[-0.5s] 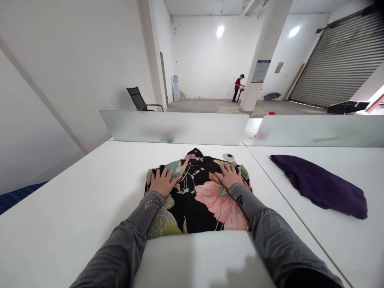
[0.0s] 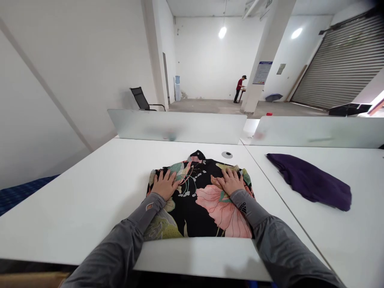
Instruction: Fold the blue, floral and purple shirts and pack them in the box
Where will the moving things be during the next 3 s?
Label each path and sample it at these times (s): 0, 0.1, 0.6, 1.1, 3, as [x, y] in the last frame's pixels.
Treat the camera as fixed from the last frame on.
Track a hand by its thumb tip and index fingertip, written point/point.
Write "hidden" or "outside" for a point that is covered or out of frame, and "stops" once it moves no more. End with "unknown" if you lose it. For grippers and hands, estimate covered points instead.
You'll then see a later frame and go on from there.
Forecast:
black floral shirt: [198, 198] [198, 200] [199, 201] [174, 199] [186, 215]
left hand: [178, 181]/[175, 172] [178, 182]/[174, 172] [209, 198]/[207, 184] [156, 227]/[160, 215] [152, 269]/[159, 273]
right hand: [219, 177]/[223, 169] [228, 177]/[232, 168] [235, 193]/[233, 190] [172, 184]/[169, 175] unknown

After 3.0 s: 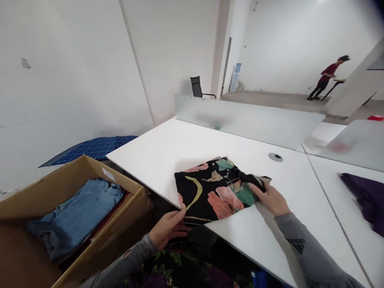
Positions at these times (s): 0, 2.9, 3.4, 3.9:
purple long-sleeved shirt: [369, 200] [369, 200] outside outside

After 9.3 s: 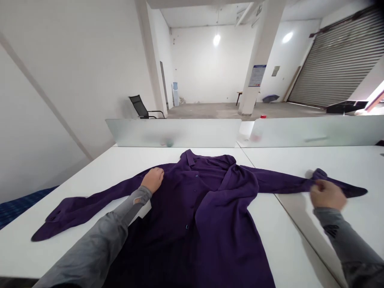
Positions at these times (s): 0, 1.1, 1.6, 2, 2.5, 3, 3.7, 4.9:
purple long-sleeved shirt: [195, 212] [190, 207] [187, 210] [200, 215] [202, 213] [206, 219] [207, 223] [203, 208]
left hand: [164, 173]/[165, 175] [176, 173]/[173, 173] [129, 253]/[130, 243] [125, 269]/[129, 263] outside/[166, 278] [155, 266]/[156, 274] [190, 276]/[192, 274] [193, 175]/[196, 173]

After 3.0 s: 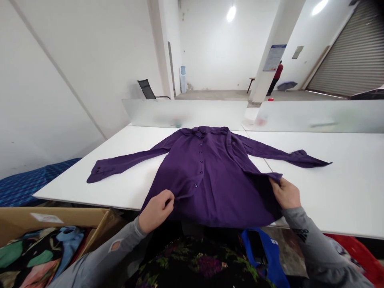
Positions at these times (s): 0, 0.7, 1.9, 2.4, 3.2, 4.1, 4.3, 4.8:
purple long-sleeved shirt: [210, 178] [210, 178] [207, 175] [205, 169] [205, 178] [203, 174] [201, 174] [206, 175]
left hand: [172, 198]/[173, 203] [197, 206]/[198, 206] [200, 149]/[203, 148] [196, 137]/[194, 131] [200, 143]/[201, 143] [194, 137]/[197, 134] [183, 132]/[185, 130] [202, 143]/[209, 143]
right hand: [270, 178]/[269, 180] [227, 225]/[220, 217] [216, 145]/[212, 144] [201, 153]/[200, 151] [221, 139]/[223, 143] [206, 131]/[207, 128] [208, 137]/[207, 135] [229, 142]/[226, 142]

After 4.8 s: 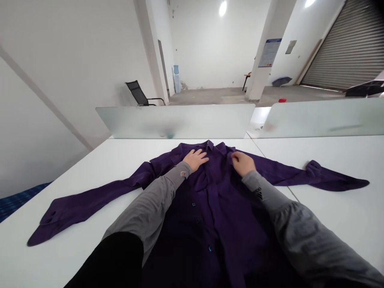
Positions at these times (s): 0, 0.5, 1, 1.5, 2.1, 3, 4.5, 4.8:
purple long-sleeved shirt: [207, 206] [209, 211] [214, 211] [212, 213] [210, 201] [210, 204] [215, 225] [214, 228]
left hand: [200, 160]/[209, 159] [195, 162]/[204, 158] [199, 162]/[204, 155] [179, 153]/[181, 150] [181, 142]/[181, 142] [219, 185]/[222, 177] [197, 263]/[199, 271] outside/[219, 272]
right hand: [234, 159]/[230, 158] [251, 179]/[249, 181] [260, 206]/[259, 207] [241, 195]/[233, 194] [227, 143]/[226, 140] [222, 153]/[217, 149] [230, 270]/[235, 278] [229, 277]/[230, 274]

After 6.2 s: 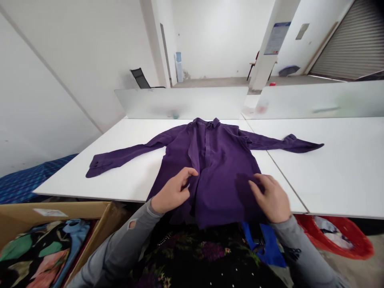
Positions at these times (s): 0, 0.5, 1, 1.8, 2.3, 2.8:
purple long-sleeved shirt: [209, 170] [208, 170] [203, 164] [201, 159] stops
left hand: [187, 192]/[197, 176] [217, 241]/[224, 226] [175, 156]/[182, 154] [154, 134]/[155, 134] [184, 137]/[184, 132] [186, 135]/[183, 130]
right hand: [250, 184]/[250, 178] [266, 187]/[268, 185] [193, 138]/[194, 136] [208, 122]/[206, 124] [212, 126]/[217, 126] [214, 120]/[216, 123]

